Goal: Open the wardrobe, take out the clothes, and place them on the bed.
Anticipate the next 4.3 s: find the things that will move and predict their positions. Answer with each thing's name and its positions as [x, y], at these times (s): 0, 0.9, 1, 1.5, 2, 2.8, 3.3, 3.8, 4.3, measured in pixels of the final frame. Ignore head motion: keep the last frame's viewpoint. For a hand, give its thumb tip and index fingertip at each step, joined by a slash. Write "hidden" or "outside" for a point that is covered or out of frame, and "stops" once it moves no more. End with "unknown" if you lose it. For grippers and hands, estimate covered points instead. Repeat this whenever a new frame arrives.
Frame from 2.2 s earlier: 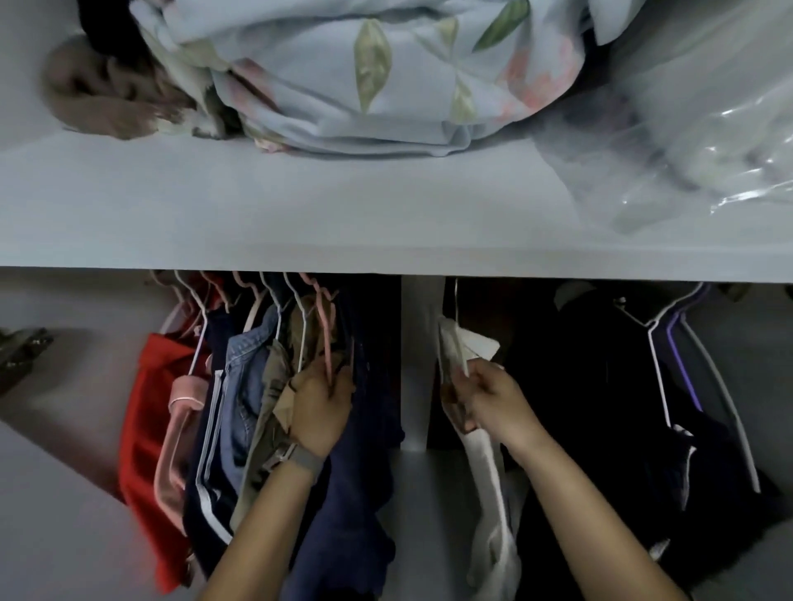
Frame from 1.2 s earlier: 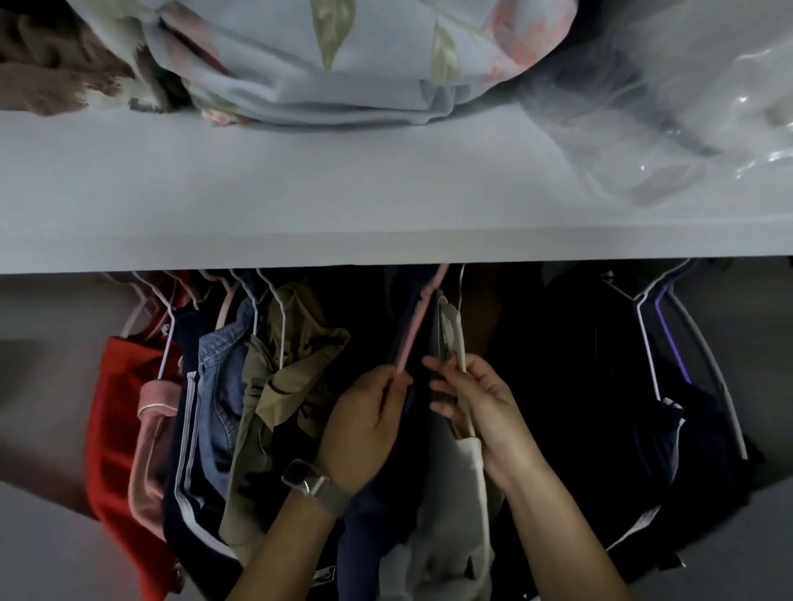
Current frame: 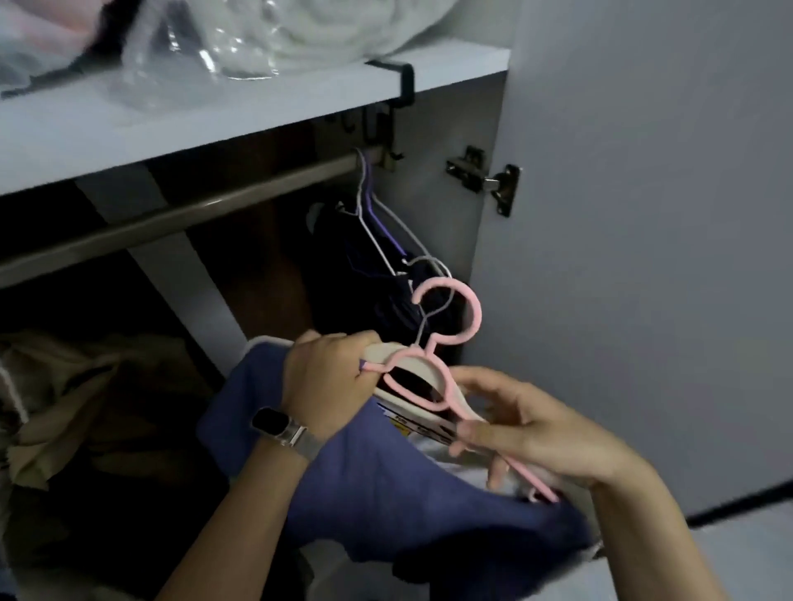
left hand: [377, 356]/[369, 369] outside outside unknown

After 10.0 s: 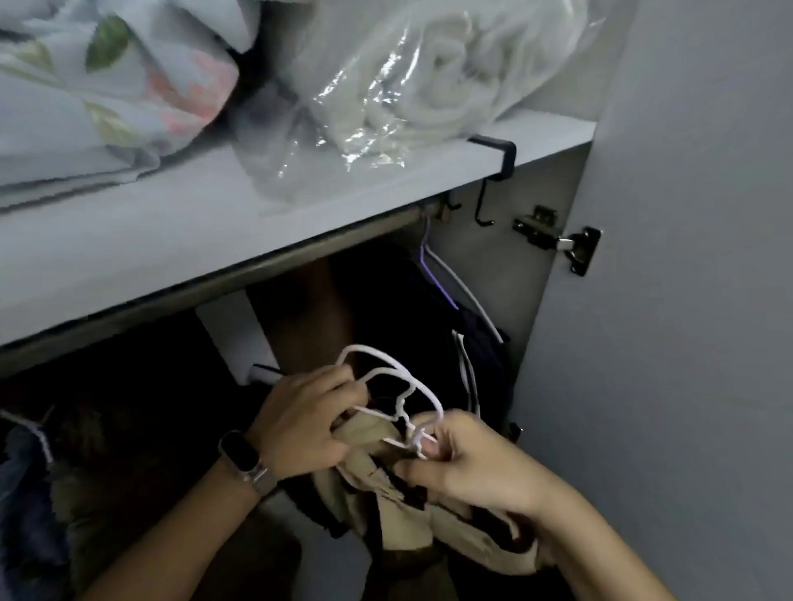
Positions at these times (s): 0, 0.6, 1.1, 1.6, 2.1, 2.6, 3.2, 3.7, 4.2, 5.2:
khaki and black jacket on hanger: [409, 520] outside outside hidden hidden hidden hidden hidden hidden hidden
dark striped pants on purple hanger: [440, 347] [440, 347] [440, 347] [440, 347] [440, 347] [440, 347] [440, 347] [440, 347] [440, 347] [457, 425]
left hand: [352, 428]/[356, 407] outside unknown

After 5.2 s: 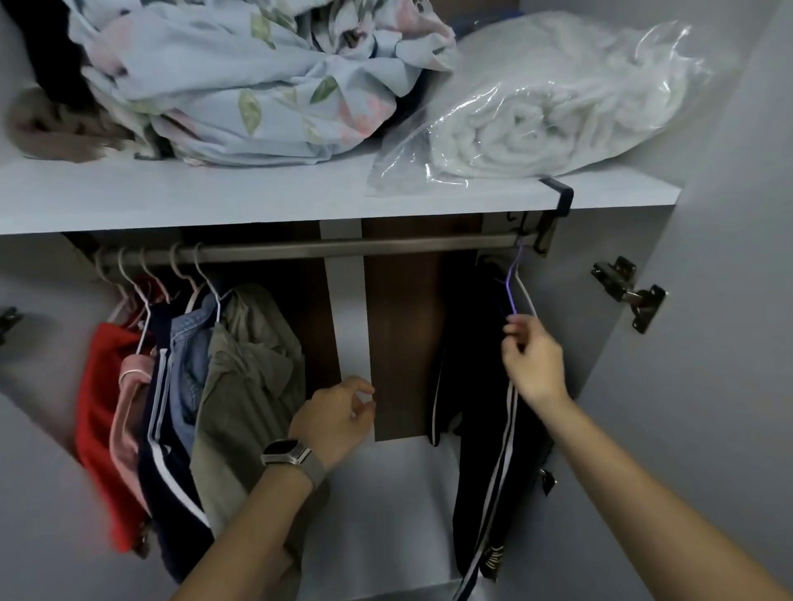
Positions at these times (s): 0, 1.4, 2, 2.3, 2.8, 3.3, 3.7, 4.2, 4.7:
dark striped pants on purple hanger: [486, 434] [377, 402] outside hidden hidden hidden hidden hidden hidden
olive zip hoodie on hanger: [248, 409] [350, 437] outside outside hidden hidden hidden hidden hidden
left hand: [372, 396]/[374, 382] [337, 332]/[347, 329] [507, 513]/[500, 520] outside unknown
right hand: [510, 342]/[507, 324] [394, 379]/[396, 390] outside unknown

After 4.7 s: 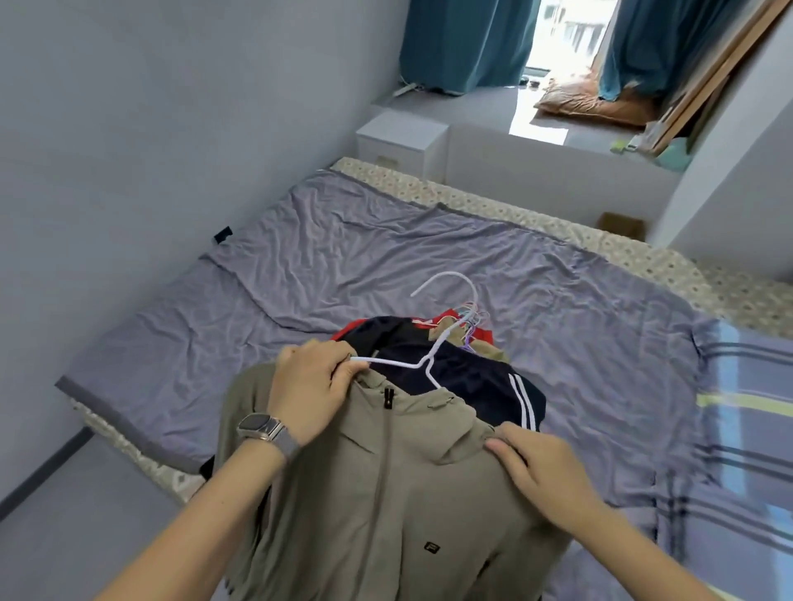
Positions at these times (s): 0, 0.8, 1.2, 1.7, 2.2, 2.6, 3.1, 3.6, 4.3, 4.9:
olive zip hoodie on hanger: [390, 502] [462, 399] stops
left hand: [362, 356]/[354, 369] [234, 455]/[238, 440] outside unknown
right hand: [495, 440]/[506, 458] [356, 449]/[349, 445] outside unknown

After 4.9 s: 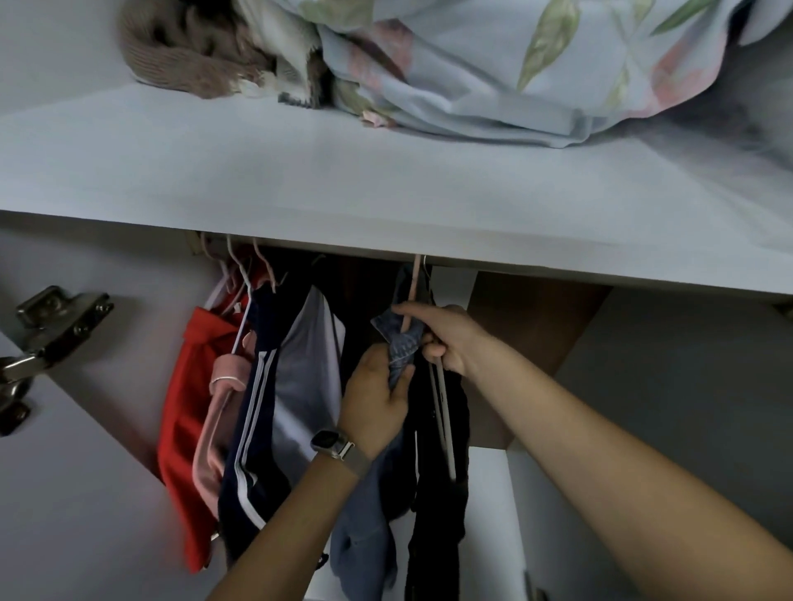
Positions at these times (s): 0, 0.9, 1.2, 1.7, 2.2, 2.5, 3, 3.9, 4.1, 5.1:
black gold-print pants on grey hanger: [440, 483] [639, 598] outside outside hidden hidden hidden hidden hidden hidden
denim jacket on peach hanger: [378, 477] [494, 554] outside outside hidden hidden hidden hidden hidden hidden
left hand: [405, 364]/[402, 357] [453, 433]/[457, 391] [559, 515]/[526, 497] outside unknown
right hand: [392, 309]/[402, 317] [488, 474]/[501, 481] outside unknown

